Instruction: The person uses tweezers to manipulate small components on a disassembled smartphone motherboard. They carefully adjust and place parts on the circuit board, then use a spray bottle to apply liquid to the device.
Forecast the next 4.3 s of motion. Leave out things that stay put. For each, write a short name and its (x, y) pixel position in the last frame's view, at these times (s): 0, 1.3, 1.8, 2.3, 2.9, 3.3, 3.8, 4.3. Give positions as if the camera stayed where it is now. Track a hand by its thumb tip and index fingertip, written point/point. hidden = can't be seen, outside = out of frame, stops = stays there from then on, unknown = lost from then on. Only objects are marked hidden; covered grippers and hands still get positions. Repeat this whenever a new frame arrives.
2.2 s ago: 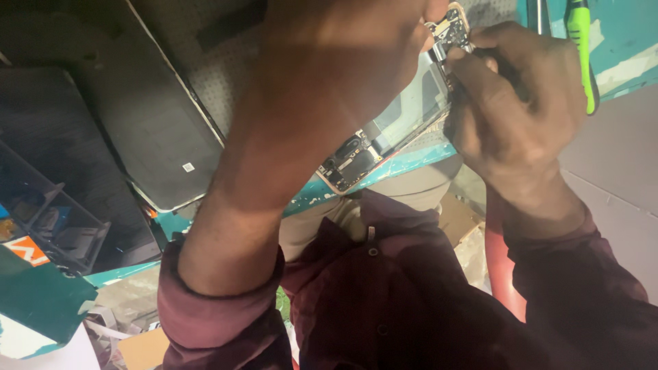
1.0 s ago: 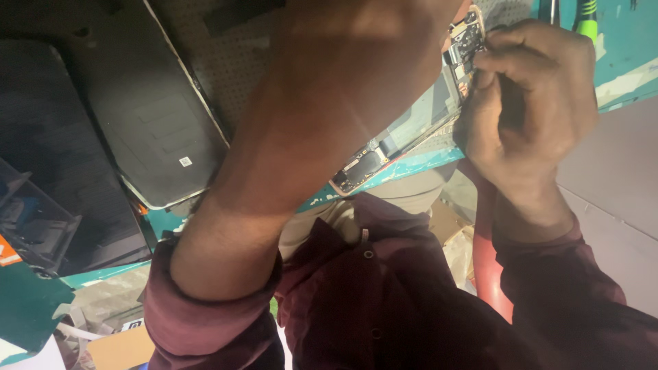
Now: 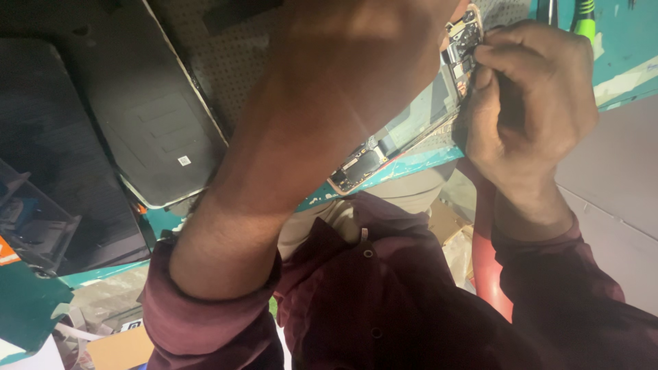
opened rose-gold smartphone chassis: (405, 102) (407, 103) (415, 104) (424, 107) (392, 100) (390, 101) (403, 96) (408, 98)
left hand: (439, 9)/(416, 22) (427, 21)/(447, 15) (464, 31)/(467, 26) (478, 23)/(494, 17) (431, 25)/outside (442, 22)/outside (416, 59)/(407, 14) (404, 28)/(417, 26)
right hand: (492, 71)/(487, 60) (496, 80)/(492, 54) (500, 87)/(494, 62) (498, 83)/(498, 70) (503, 91)/(493, 70) (496, 88)/(500, 73) (519, 66)/(530, 43) (516, 63)/(531, 57)

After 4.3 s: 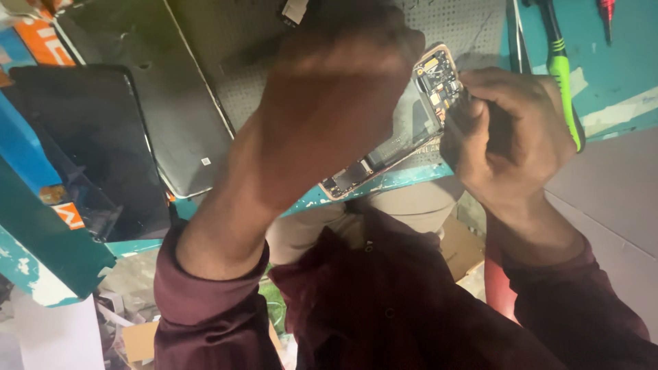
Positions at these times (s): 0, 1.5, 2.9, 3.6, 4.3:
opened rose-gold smartphone chassis: (386, 121) (369, 108) (364, 114) stops
left hand: (378, 70)/(388, 67) (404, 100)/(392, 105) (397, 75)/(388, 77) (401, 91)/(384, 94) (405, 88)/(388, 93)
right hand: (471, 92)/(481, 88) (498, 98)/(491, 93) (473, 107)/(451, 97) (470, 110)/(452, 97) (479, 113)/(456, 98)

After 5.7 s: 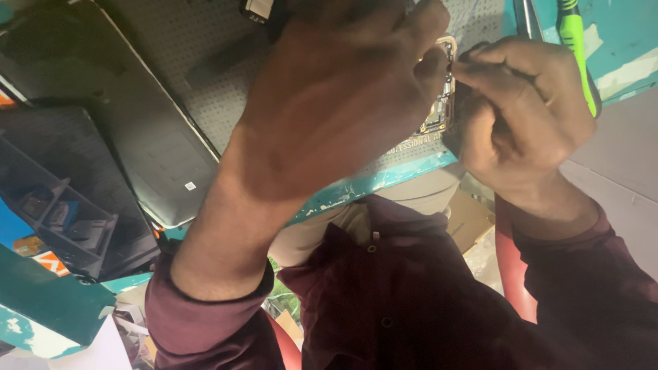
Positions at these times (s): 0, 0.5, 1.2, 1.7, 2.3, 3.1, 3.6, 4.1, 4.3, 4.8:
left hand: (421, 55)/(394, 65) (407, 63)/(388, 73) (414, 45)/(387, 62) (406, 57)/(394, 65) (414, 70)/(393, 71) (420, 69)/(393, 65) (400, 68)/(392, 64) (390, 61)/(378, 61) (388, 61)/(378, 62) (395, 66)/(387, 68)
right hand: (491, 88)/(468, 72) (491, 88)/(459, 78) (487, 86)/(463, 73) (488, 85)/(468, 68) (482, 89)/(453, 72) (481, 91)/(455, 73) (469, 94)/(455, 72) (469, 93)/(451, 76) (473, 94)/(451, 73) (471, 92)/(450, 62)

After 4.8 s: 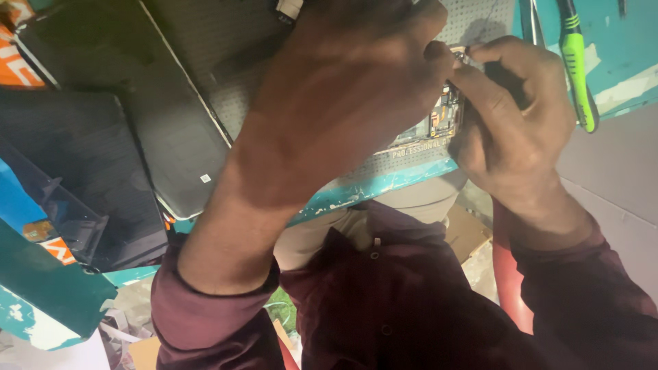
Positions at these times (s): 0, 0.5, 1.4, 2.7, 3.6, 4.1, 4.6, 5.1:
opened rose-gold smartphone chassis: (373, 107) (373, 107) (376, 108) (375, 110) (368, 108) (386, 98) (546, 116) (614, 148)
left hand: (411, 69)/(403, 71) (407, 66)/(401, 66) (406, 69)/(390, 81) (416, 59)/(391, 84) (437, 135)/(432, 62) (438, 122)/(482, 27) (593, 159)/outside (597, 160)/outside
right hand: (479, 99)/(461, 69) (478, 96)/(449, 67) (486, 93)/(468, 66) (490, 97)/(472, 81) (492, 83)/(495, 64) (518, 75)/(534, 53) (595, 124)/(610, 80) outside

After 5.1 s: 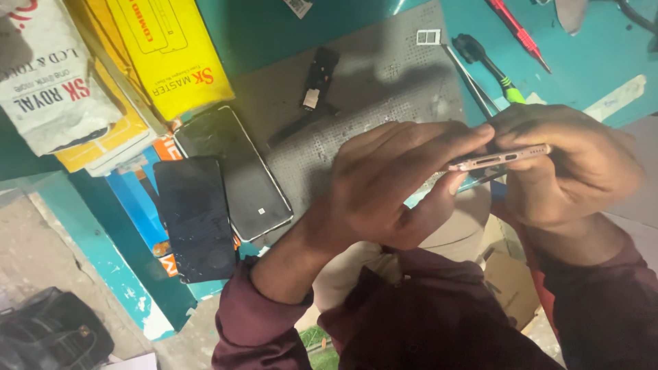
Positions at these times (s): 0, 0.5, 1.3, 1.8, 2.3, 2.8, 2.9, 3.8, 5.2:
opened rose-gold smartphone chassis: (473, 166) (467, 173) (474, 181) stops
left hand: (455, 171)/(474, 131) (451, 170)/(470, 135) (461, 186)/(476, 152) (450, 172)/(477, 146) (452, 174)/(476, 148) (464, 176)/(472, 150) (461, 177)/(470, 154) (458, 165)/(482, 143) (453, 165)/(466, 147)
right hand: (514, 145)/(512, 129) (500, 154)/(503, 138) (515, 165)/(518, 154) (511, 166)/(516, 150) (510, 162)/(512, 149) (507, 159)/(510, 149) (508, 161)/(510, 149) (505, 163)/(516, 146) (501, 167)/(518, 155)

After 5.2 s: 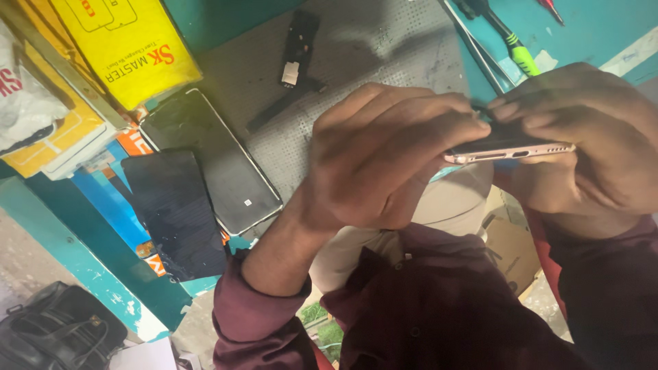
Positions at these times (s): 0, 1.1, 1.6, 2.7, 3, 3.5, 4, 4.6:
opened rose-gold smartphone chassis: (483, 157) (484, 153) (482, 143) (475, 129) (473, 127) (483, 126) (512, 126) (516, 133)
left hand: (454, 145)/(470, 124) (457, 139)/(473, 87) (457, 128)/(469, 89) (459, 114)/(459, 92) (462, 110)/(463, 89) (463, 110)/(466, 84) (482, 142)/(490, 100) (493, 154)/(504, 112)
right hand: (510, 139)/(531, 125) (510, 124)/(521, 113) (522, 122)/(530, 105) (518, 108)/(526, 96) (507, 111)/(524, 95) (527, 101)/(541, 77) (507, 127)/(528, 73) (499, 139)/(531, 88)

